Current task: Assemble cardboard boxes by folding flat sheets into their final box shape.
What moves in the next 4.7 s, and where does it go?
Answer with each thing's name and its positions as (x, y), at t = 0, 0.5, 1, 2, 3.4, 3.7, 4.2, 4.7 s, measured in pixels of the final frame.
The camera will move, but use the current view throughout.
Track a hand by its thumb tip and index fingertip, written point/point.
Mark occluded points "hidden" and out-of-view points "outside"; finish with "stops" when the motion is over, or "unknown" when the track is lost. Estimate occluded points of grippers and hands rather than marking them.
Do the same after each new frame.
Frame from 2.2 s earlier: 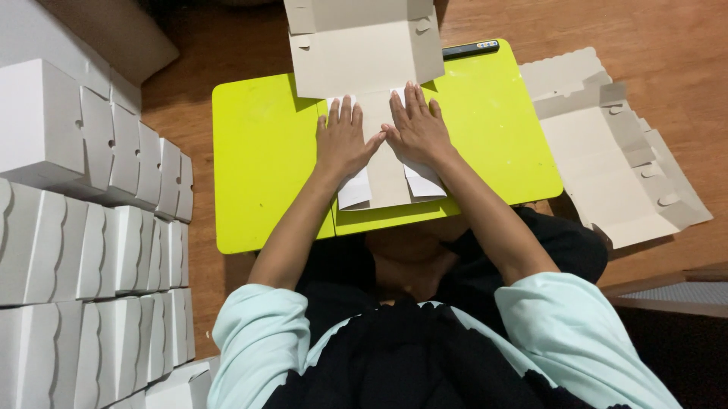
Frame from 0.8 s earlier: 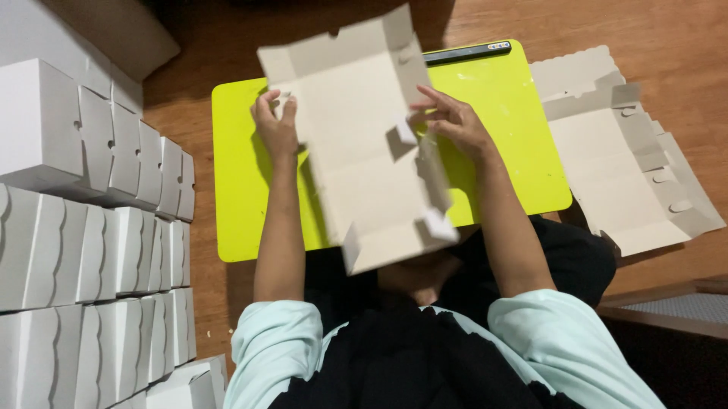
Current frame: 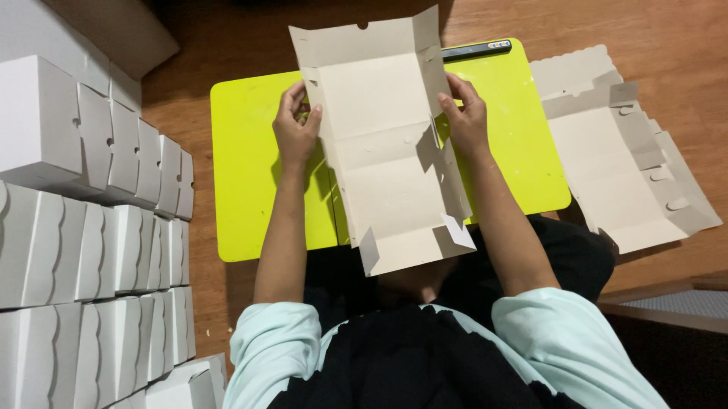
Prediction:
foldable white cardboard box: (383, 141) (389, 159) (385, 159) (388, 157) (361, 138) (363, 142) (366, 134) (366, 134)
left hand: (320, 107)/(305, 83) (344, 113)/(350, 109) (345, 113)/(352, 119) (329, 106)/(329, 84) (283, 102)/(273, 83) (268, 178)/(253, 161) (351, 256)/(316, 236) (350, 241)/(335, 229)
right hand: (441, 96)/(442, 74) (413, 116)/(407, 97) (399, 127)/(400, 108) (468, 105)/(460, 93) (431, 101)/(428, 104) (436, 98)/(434, 94) (481, 211)/(480, 198) (454, 219)/(457, 205)

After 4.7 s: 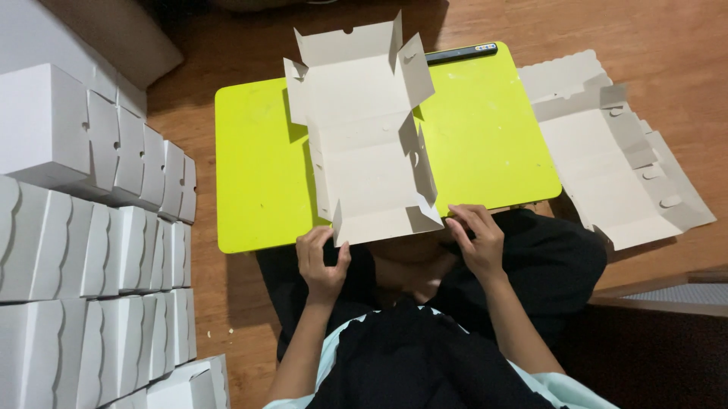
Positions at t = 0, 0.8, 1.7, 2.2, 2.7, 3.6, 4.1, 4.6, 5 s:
foldable white cardboard box: (361, 132) (360, 134) (360, 132) (357, 122) (353, 107) (352, 98) (352, 96) stops
left hand: (347, 241)/(332, 230) (335, 223)/(336, 220) (312, 211)/(315, 205) (312, 199)/(304, 169) (309, 180)/(304, 154) (426, 138)/(418, 134) (420, 145)/(412, 134) (435, 155)/(415, 116) (423, 150)/(418, 142)
right hand: (449, 219)/(450, 206) (433, 222)/(433, 210) (428, 200)/(444, 197) (431, 178)/(433, 179) (425, 154)/(427, 151) (426, 147)/(419, 150) (415, 127)/(419, 148) (421, 133)/(423, 138) (422, 130)/(421, 132)

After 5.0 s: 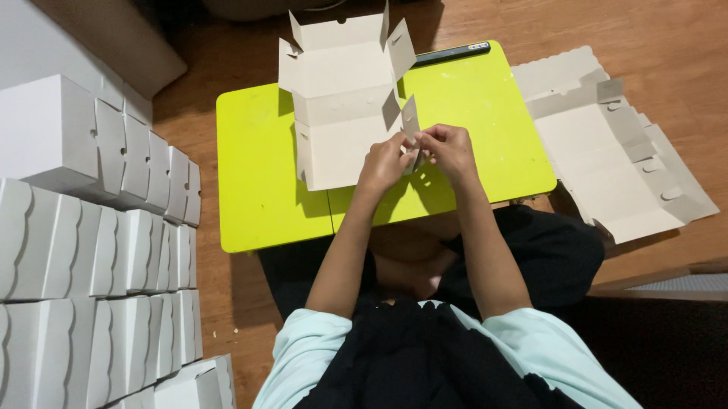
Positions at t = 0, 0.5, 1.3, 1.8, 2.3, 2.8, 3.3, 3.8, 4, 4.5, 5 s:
left hand: (419, 158)/(414, 150) (423, 156)/(411, 140) (403, 151)/(399, 147) (399, 148)/(397, 146) (397, 142)/(397, 150) (385, 134)/(387, 150) (387, 134)/(388, 151) (407, 142)/(396, 149) (402, 143)/(392, 148) (395, 139)/(394, 145) (390, 137)/(389, 145)
right hand: (417, 138)/(416, 140) (414, 137)/(416, 136) (418, 152)/(419, 132) (418, 152)/(416, 140) (412, 144)/(407, 142) (408, 142)/(404, 143) (400, 143)/(403, 146) (407, 140)/(408, 142) stops

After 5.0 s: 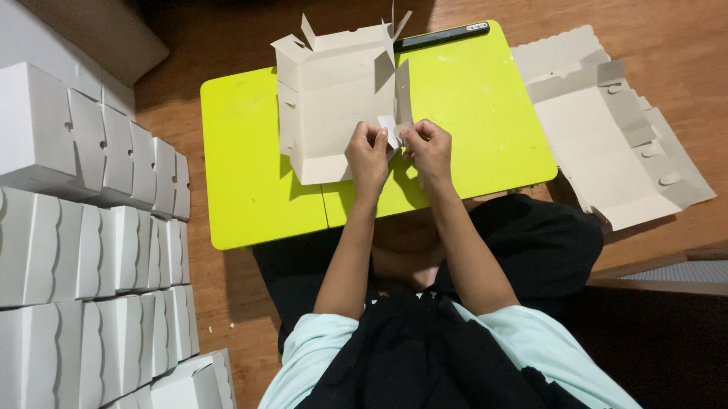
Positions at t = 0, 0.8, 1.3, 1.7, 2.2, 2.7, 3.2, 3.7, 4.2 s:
foldable white cardboard box: (339, 97) (347, 88) (352, 88) (347, 87) (346, 83) stops
left hand: (385, 129)/(383, 137) (390, 120)/(386, 131) (392, 119)/(389, 128) (395, 123)/(393, 128) (399, 130)/(397, 130) (393, 124)/(390, 120) (391, 127)/(388, 119) (399, 129)/(393, 118) (410, 132)/(403, 89)
right hand: (403, 131)/(405, 137) (404, 125)/(408, 133) (404, 126)/(408, 135) (404, 126)/(408, 134) (401, 126)/(406, 134) (398, 127)/(402, 132) (408, 117)/(409, 122) (398, 123)/(398, 126) (406, 122)/(406, 119)

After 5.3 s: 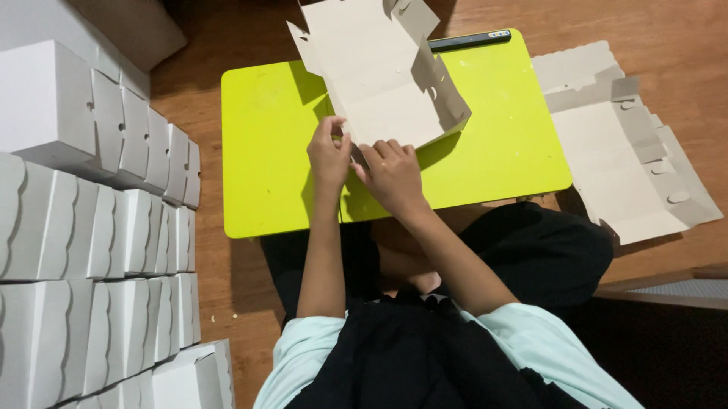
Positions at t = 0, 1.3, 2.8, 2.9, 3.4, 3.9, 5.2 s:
left hand: (347, 136)/(343, 122) (369, 135)/(370, 114) (367, 137)/(349, 124) (367, 137)/(349, 123) (365, 133)/(347, 110) (376, 134)/(355, 105) (377, 138)/(359, 104)
right hand: (357, 164)/(363, 149) (393, 128)/(395, 110) (365, 143)/(366, 133) (364, 144)/(367, 138) (385, 130)/(378, 126) (389, 128)/(387, 121) (386, 132)/(381, 121)

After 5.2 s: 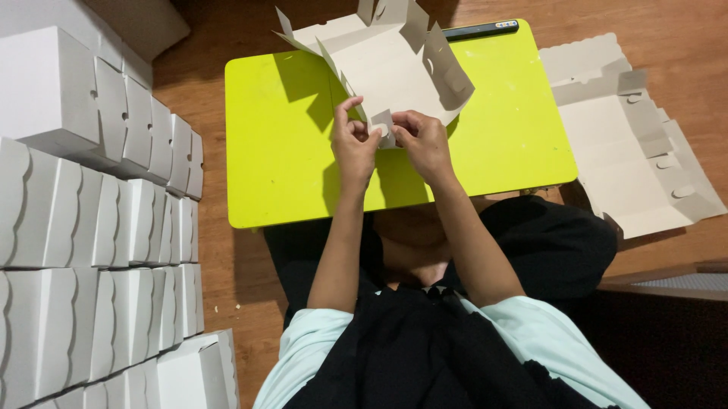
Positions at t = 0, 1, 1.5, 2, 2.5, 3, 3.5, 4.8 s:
foldable white cardboard box: (382, 66) (378, 63) (368, 67) (371, 61) (372, 67) (374, 71) (378, 70) (394, 69)
left hand: (380, 134)/(362, 99) (367, 128)/(353, 112) (341, 121)/(331, 111) (339, 127)/(338, 110) (339, 126)/(330, 116) (336, 132)/(332, 124) (341, 142)/(336, 125) (386, 133)/(359, 108)
right hand: (389, 128)/(385, 117) (373, 134)/(370, 126) (366, 150)/(349, 135) (429, 62)/(425, 57) (439, 68)/(435, 60) (462, 54)/(456, 54) (354, 138)/(351, 116) (383, 130)/(384, 120)

